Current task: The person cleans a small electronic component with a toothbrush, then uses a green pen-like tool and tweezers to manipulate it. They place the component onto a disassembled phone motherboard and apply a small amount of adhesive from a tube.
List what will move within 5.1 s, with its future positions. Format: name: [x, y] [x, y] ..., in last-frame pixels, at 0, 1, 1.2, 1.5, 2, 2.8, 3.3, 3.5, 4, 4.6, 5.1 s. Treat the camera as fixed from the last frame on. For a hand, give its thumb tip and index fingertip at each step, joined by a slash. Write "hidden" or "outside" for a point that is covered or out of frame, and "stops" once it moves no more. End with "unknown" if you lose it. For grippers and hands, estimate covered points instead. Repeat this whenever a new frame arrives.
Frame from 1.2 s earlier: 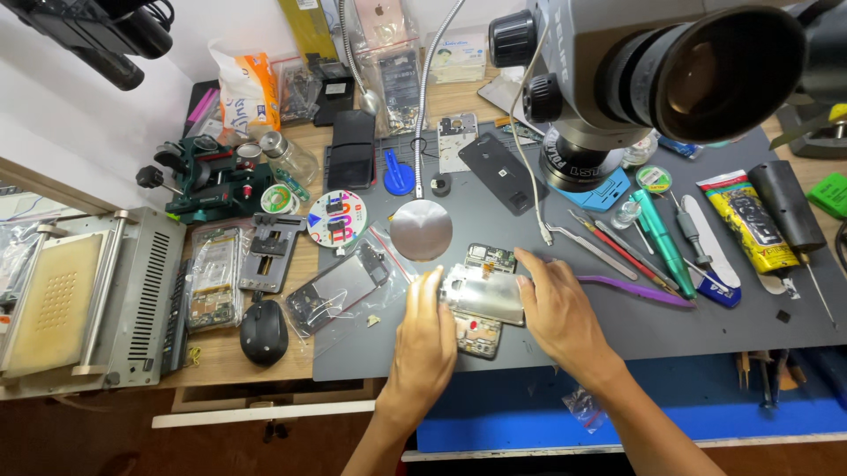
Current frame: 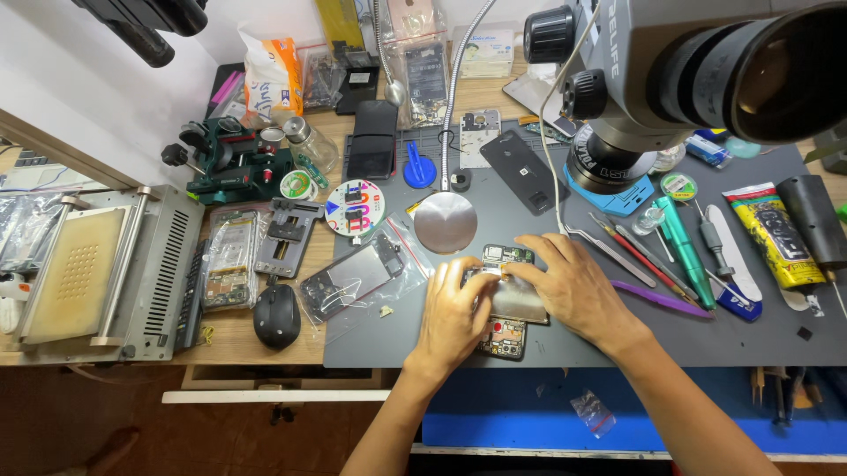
green solder wick spool: [678, 186] [678, 186] [678, 186] [678, 186] [678, 186] [690, 186] [637, 314] [590, 318] [587, 324] [733, 357] [716, 340]
blue-handled wire cutters: [827, 383] [827, 383] [827, 383] [827, 383] [827, 383] [827, 383] [827, 383] [827, 383] [827, 383] [827, 383] outside
left hand: [489, 288]/[495, 281] [502, 286]/[503, 281] [500, 283]/[502, 279] [493, 284]/[505, 274] [468, 286]/[476, 270] [571, 293]/[584, 277] [640, 323]/[640, 286] [600, 324]/[603, 309] [612, 327]/[610, 314] [770, 367]/[754, 352] [759, 353]/[734, 333]
right hand: [528, 269]/[510, 268] [522, 270]/[516, 271] [530, 265]/[519, 269] [534, 261]/[523, 265] [587, 302]/[580, 290] [703, 181]/[707, 184] [657, 309]/[658, 301] [686, 304]/[677, 291] [652, 337]/[647, 333] [801, 385]/[798, 401] outside

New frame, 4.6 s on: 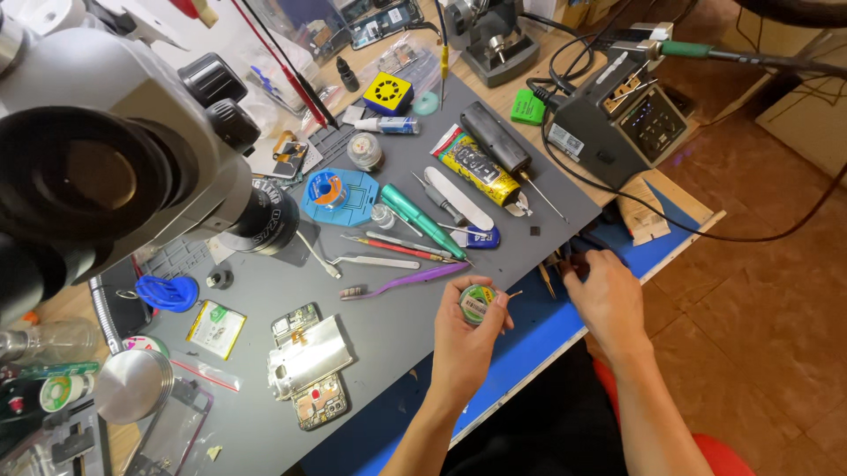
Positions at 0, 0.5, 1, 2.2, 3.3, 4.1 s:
green solder wick spool: [478, 303] [458, 298] [389, 326] [334, 365] [315, 424] [306, 436]
blue-handled wire cutters: [586, 247] [596, 297] [465, 332] [471, 237] [454, 216] [454, 216]
left hand: [502, 295]/[492, 287] [488, 289]/[471, 281] [417, 309]/[400, 304] [360, 343]/[348, 342] [340, 401]/[331, 397] [331, 414]/[322, 407]
right hand: [568, 266]/[579, 276] [634, 310]/[619, 320] [485, 342]/[485, 360] [460, 250]/[479, 231] [366, 383]/[364, 373] [341, 399]/[362, 406]

